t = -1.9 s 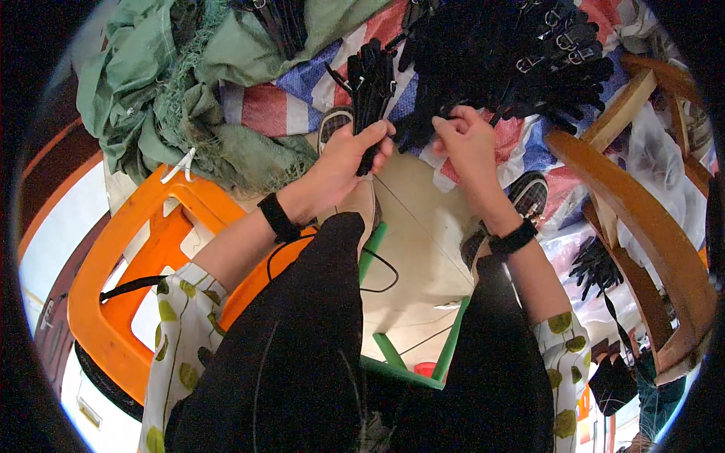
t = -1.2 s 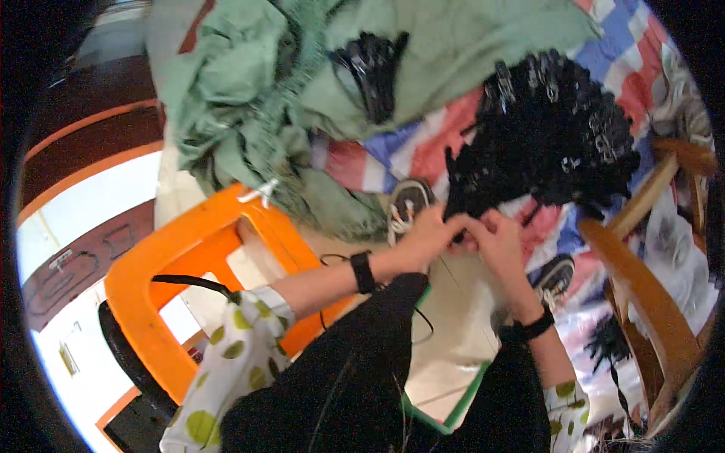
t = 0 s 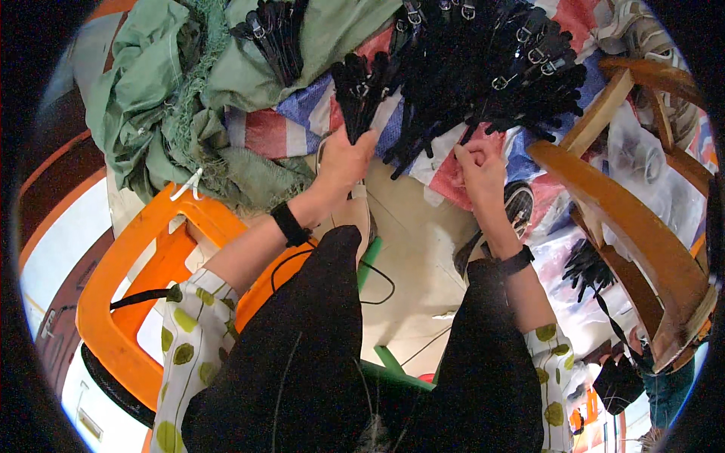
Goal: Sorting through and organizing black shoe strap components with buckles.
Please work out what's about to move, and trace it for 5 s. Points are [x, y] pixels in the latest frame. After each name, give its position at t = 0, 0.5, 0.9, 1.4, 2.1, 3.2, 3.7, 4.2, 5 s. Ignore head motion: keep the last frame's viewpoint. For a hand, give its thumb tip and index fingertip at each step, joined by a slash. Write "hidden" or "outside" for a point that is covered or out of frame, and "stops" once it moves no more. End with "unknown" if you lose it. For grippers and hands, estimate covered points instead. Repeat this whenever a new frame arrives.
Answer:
bundle of black buckled straps: [358, 96] [363, 100] [364, 99] [381, 130] [361, 109] [391, 127] [391, 129] [332, 94] [372, 105]
left hand: [376, 132]/[370, 137] [384, 134]/[377, 145] [382, 142]/[375, 153] [383, 169]/[385, 158] [381, 145]/[376, 157] [404, 160]/[414, 159] [410, 165]/[411, 165] [355, 120]/[364, 131] [392, 137]/[394, 135]
right hand: [461, 145]/[465, 148] [422, 162]/[425, 174] [416, 159]/[419, 170] [403, 159]/[409, 173] [458, 112]/[460, 123] [477, 159]/[477, 150] [414, 178]/[421, 186] [444, 130]/[435, 146] [418, 130]/[414, 141]

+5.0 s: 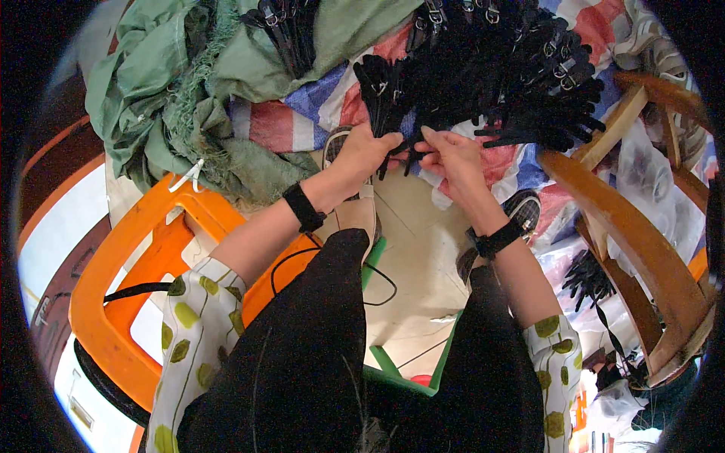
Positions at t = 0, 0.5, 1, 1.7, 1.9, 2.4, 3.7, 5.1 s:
bundle of black buckled straps: [384, 102] [379, 119] [220, 52] [254, 40] stops
bundle of black buckled straps: hidden hidden hidden hidden hidden hidden [436, 122] [376, 117]
left hand: [402, 136]/[404, 133] [406, 167]/[408, 166] [269, 71]/[273, 81] [277, 51]/[276, 58] [309, 69]/[293, 64] [414, 145]/[400, 137] [437, 169]/[442, 173] [396, 146]/[410, 153]
right hand: [429, 129]/[424, 141] [413, 149]/[417, 162] [441, 171]/[432, 171] [491, 158]/[484, 156] [503, 134]/[497, 141] [495, 166]/[494, 173] [453, 190]/[442, 194] [444, 172]/[451, 184]

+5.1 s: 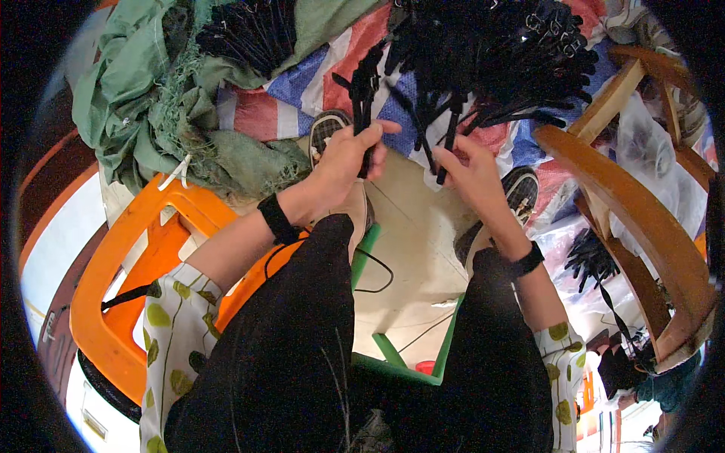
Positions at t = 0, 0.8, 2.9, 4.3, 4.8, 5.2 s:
bundle of black buckled straps: [364, 100] [357, 97] [379, 96] [410, 69] [404, 108] [387, 107]
left hand: [385, 128]/[401, 135] [375, 125]/[387, 131] [397, 129]/[404, 139] [426, 109]/[411, 107] [415, 148]/[410, 160] [407, 146]/[394, 158]
right hand: [437, 153]/[446, 165] [407, 145]/[419, 149] [431, 122]/[432, 135] [447, 132]/[450, 142] [422, 140]/[427, 148] [465, 133]/[461, 148]

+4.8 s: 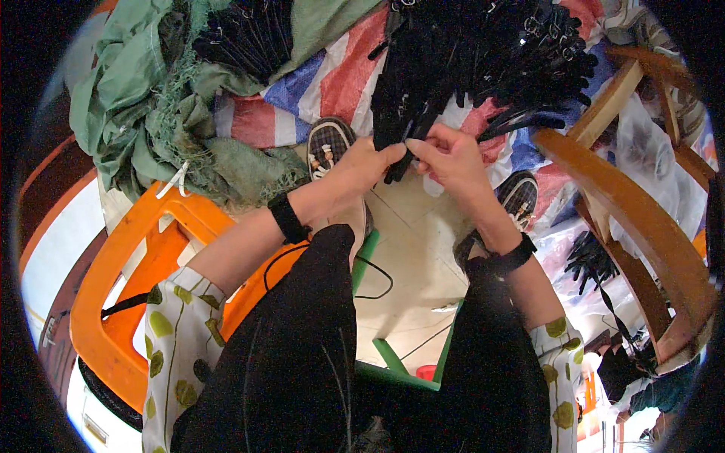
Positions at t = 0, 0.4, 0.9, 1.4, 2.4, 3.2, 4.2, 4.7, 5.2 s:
bundle of black buckled straps: [394, 113] [378, 113] [396, 112] [387, 107] [375, 76] [390, 121] [399, 122] [402, 121] [372, 98]
left hand: [406, 153]/[402, 166] [398, 152]/[385, 164] [416, 148]/[425, 158] [410, 141]/[422, 146] [407, 113]/[399, 120] [404, 156]/[415, 166] [415, 162]/[418, 158] [411, 165]/[410, 166] [400, 146]/[402, 144]
right hand: [413, 145]/[418, 153] [457, 137]/[453, 152] [477, 137]/[475, 148] [465, 140]/[462, 151] [421, 122]/[421, 133] [408, 153]/[412, 160] [426, 152]/[436, 153] [405, 158]/[409, 163] [480, 82]/[486, 85]

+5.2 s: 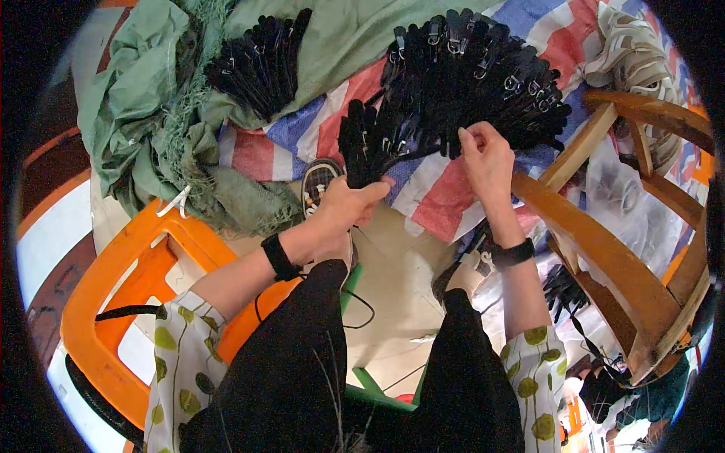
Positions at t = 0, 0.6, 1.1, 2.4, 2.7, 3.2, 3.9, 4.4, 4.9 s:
bundle of black buckled straps: [367, 145] [362, 135] [369, 149] [351, 144] [352, 149] [350, 155] [384, 163] [223, 85] [276, 34]
left hand: [389, 190]/[391, 188] [386, 170]/[398, 171] [391, 186]/[401, 186] [374, 173]/[381, 176] [376, 178]/[382, 181] [371, 183]/[379, 185] [405, 210]/[408, 211] [261, 110]/[268, 125] [299, 53]/[294, 59]
right hand: [464, 132]/[469, 135] [439, 160]/[446, 168] [393, 206]/[398, 206] [449, 179]/[447, 175] [463, 167]/[465, 170] [471, 201]/[476, 194] [417, 184]/[429, 192] [394, 196]/[390, 193] [417, 220]/[414, 219]

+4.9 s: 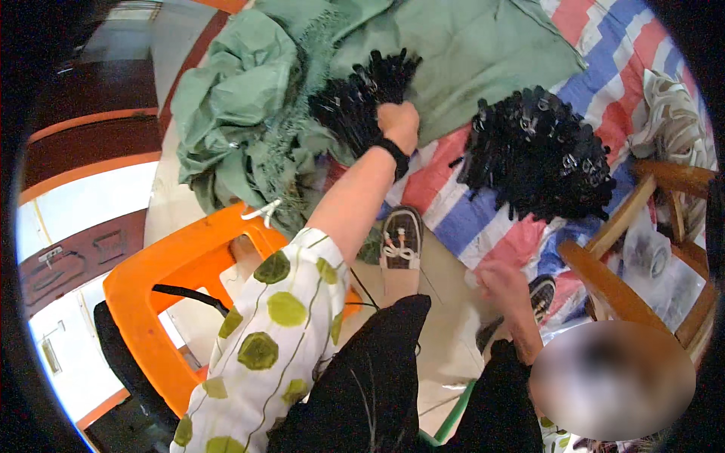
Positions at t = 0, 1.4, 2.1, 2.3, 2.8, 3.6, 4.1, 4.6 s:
bundle of black buckled straps: [387, 82] [413, 97] stops
small bundle of black buckled straps: hidden [486, 224] [432, 157] [431, 159] [461, 194] [446, 174] [452, 179] [453, 179]
left hand: [406, 105]/[400, 109] [487, 221]/[488, 233] [441, 183]/[448, 189] [438, 185]/[445, 190] [467, 216]/[475, 215] [466, 207]/[475, 211] [468, 208]/[469, 219] [472, 214]/[476, 222]
right hand: [488, 274]/[485, 273] [502, 200]/[481, 199] [491, 174]/[506, 179] [482, 173]/[499, 174] [467, 218]/[474, 219] [507, 201]/[505, 214] [525, 205]/[525, 214] [518, 177]/[528, 187]

